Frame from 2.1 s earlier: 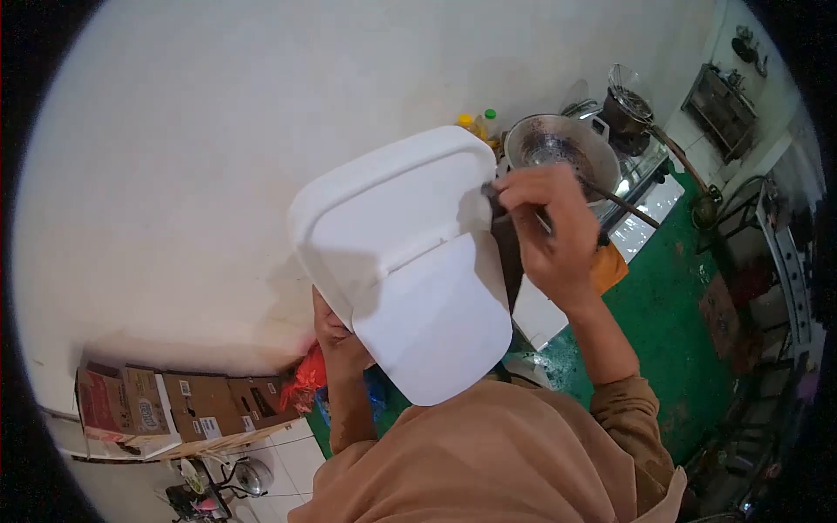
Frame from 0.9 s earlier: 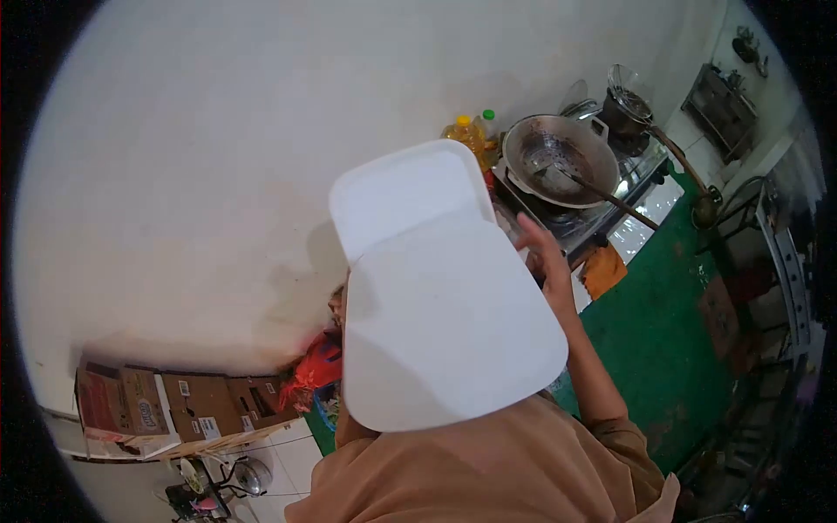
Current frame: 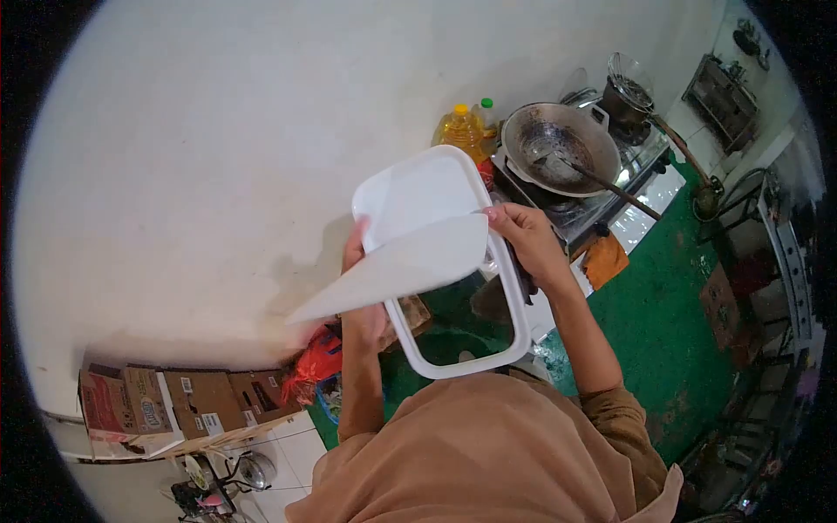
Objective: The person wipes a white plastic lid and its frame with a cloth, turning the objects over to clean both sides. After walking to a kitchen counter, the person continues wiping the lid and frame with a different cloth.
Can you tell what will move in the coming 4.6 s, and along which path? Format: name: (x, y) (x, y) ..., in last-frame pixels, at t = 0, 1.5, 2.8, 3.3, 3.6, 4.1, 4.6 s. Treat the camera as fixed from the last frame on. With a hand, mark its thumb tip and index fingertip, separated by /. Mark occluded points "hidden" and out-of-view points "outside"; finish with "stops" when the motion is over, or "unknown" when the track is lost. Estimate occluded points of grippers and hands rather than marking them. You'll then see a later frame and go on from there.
white plastic hinged lid with frame: (434, 255) (430, 246) (447, 248) (444, 253) (450, 252) (457, 251) (454, 240)
dark gray-brown cloth: (513, 281) (481, 245) (526, 273) (528, 280) (527, 276) (511, 289) (509, 281)
left hand: (361, 248)/(371, 227) (373, 263)/(385, 252) (412, 264)/(416, 249) (405, 268)/(407, 252) (409, 267)/(411, 254) (416, 264)/(418, 254) (399, 248)/(407, 242)
right hand: (485, 210)/(490, 234) (480, 242)/(470, 224) (448, 273)/(441, 249) (463, 266)/(454, 248) (445, 284)/(443, 262) (422, 307)/(416, 287) (427, 304)/(416, 290)

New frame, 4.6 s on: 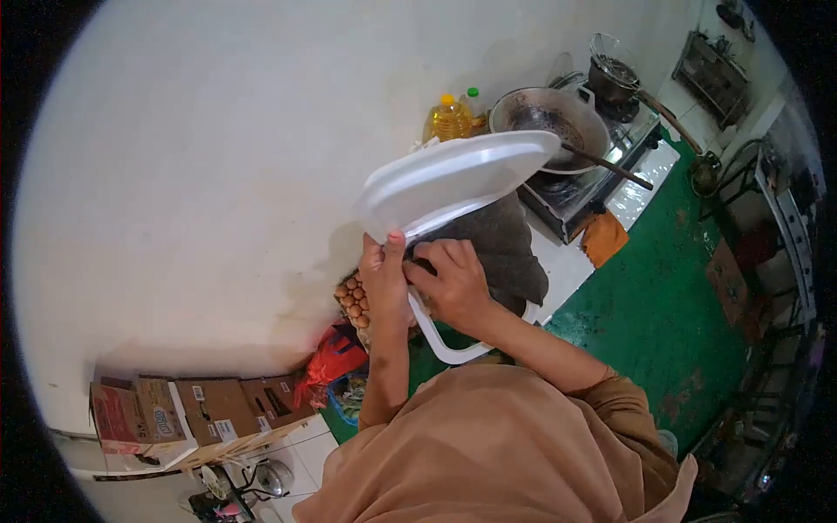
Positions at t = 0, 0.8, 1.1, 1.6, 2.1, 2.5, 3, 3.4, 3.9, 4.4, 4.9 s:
white plastic hinged lid with frame: (445, 216) (408, 217) (401, 220) (418, 216) (415, 213) (416, 210) (422, 200) (425, 202) (429, 200) (425, 201) (430, 210)
dark gray-brown cloth: (501, 251) (483, 237) (467, 233) (472, 242) (469, 223) (466, 204) (488, 220) (492, 224) (494, 219) (484, 215) (504, 240)
left hand: (391, 226)/(400, 222) (340, 245)/(356, 234) (333, 252)/(347, 235) (356, 237)/(353, 220) (354, 234)/(357, 221) (355, 238)/(366, 223) (368, 219)/(367, 208) (375, 219)/(374, 211) (388, 220)/(380, 211) (376, 223)/(373, 215) (388, 223)/(393, 218)
right hand: (423, 280)/(410, 265) (484, 202)/(461, 179) (478, 221)/(458, 197) (475, 216)/(452, 192) (477, 228)/(457, 197) (461, 235)/(441, 207) (448, 232)/(418, 213) (442, 242)/(419, 220) (434, 237)/(424, 213) (435, 248)/(416, 224) (433, 245)/(421, 228)

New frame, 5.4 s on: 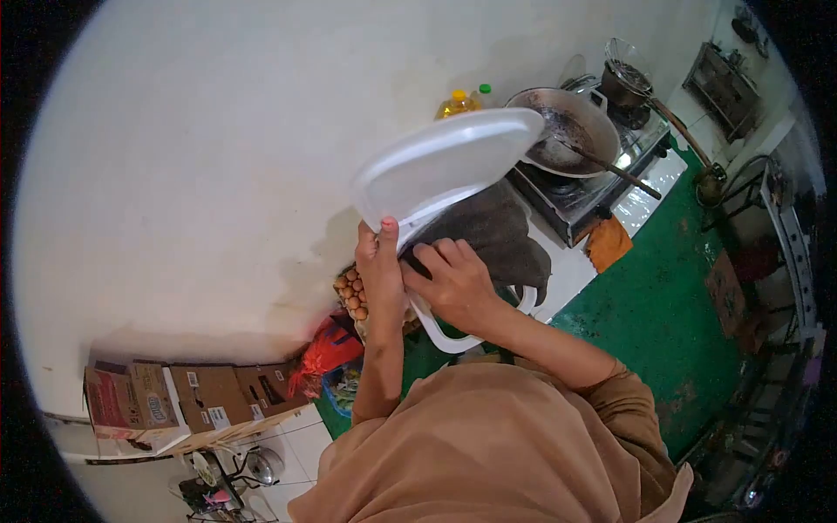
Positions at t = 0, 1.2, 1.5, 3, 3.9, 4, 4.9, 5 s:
white plastic hinged lid with frame: (439, 209) (342, 186) (366, 180) (331, 170) (347, 171) (357, 167) (331, 175) (333, 175)
dark gray-brown cloth: (497, 242) (480, 242) (503, 242) (454, 255) (425, 265) (399, 262) (474, 263) (484, 257)
left hand: (381, 214)/(390, 211) (280, 237)/(283, 213) (305, 220)/(312, 201) (271, 215)/(299, 208) (303, 228)/(318, 209) (315, 227)/(334, 206) (286, 232)/(294, 210) (284, 233)/(294, 214)
right hand: (425, 284)/(412, 269) (493, 243)/(477, 226) (513, 191)/(500, 165) (459, 272)/(438, 248) (417, 278)/(404, 252) (408, 272)/(389, 245) (480, 269)/(460, 251) (489, 256)/(469, 238)

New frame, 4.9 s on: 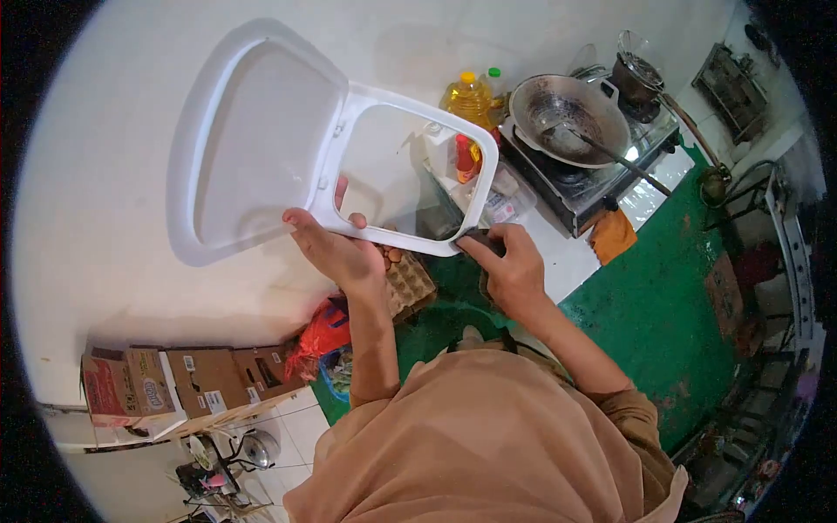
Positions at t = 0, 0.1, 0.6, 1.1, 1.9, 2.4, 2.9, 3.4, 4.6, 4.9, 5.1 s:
white plastic hinged lid with frame: (333, 154) (336, 154) (371, 189) (400, 188) (450, 231) (442, 234) (463, 236) (444, 215) (366, 227) (489, 262) (562, 250)
dark gray-brown cloth: (481, 251) (493, 245) (529, 202) (531, 267) (577, 233) (545, 226) (509, 139) (555, 202) (523, 313) (611, 301) (623, 302)
left hand: (284, 215)/(293, 191) (282, 216)/(294, 195) (304, 231)/(343, 211) (331, 240)/(361, 214) (428, 279)/(330, 207) (408, 287)/(315, 222) (440, 288)/(362, 211) (439, 278)/(394, 221) (338, 271)/(292, 245) (468, 274)/(440, 242) (551, 259)/(528, 231)
right hand: (488, 257)/(467, 238) (497, 244)/(478, 225) (546, 169)/(537, 149) (555, 211)/(543, 205) (609, 188)/(605, 173) (551, 190)/(548, 173) (511, 181)/(497, 145) (579, 180)/(581, 150) (558, 262)/(550, 257) (639, 255)/(628, 254) (611, 283)/(604, 273)

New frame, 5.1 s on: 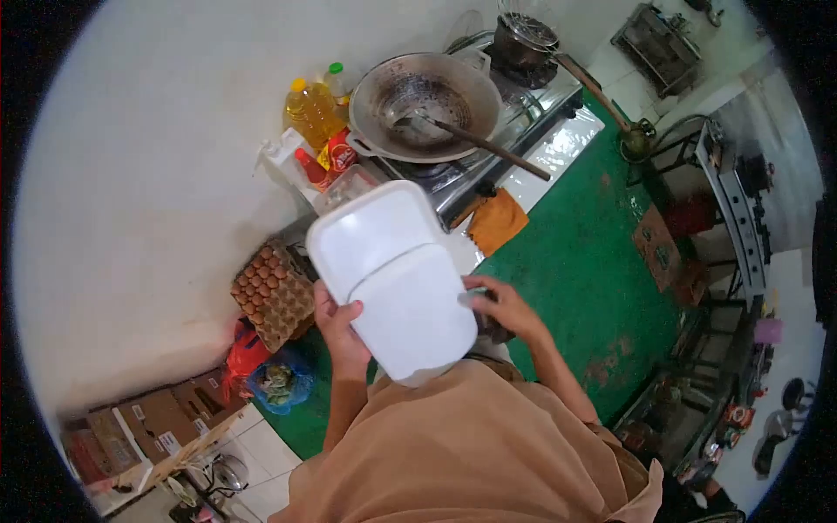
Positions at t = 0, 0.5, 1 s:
white plastic hinged lid with frame: (392, 278) (609, 211) (542, 146)
dark gray-brown cloth: (489, 318) (633, 272) (589, 198)
left hand: (359, 305)/(340, 271) (473, 273)/(453, 243) (439, 257)/(423, 243)
right hand: (468, 301)/(466, 285) (629, 256)/(623, 244) (571, 164)/(567, 165)

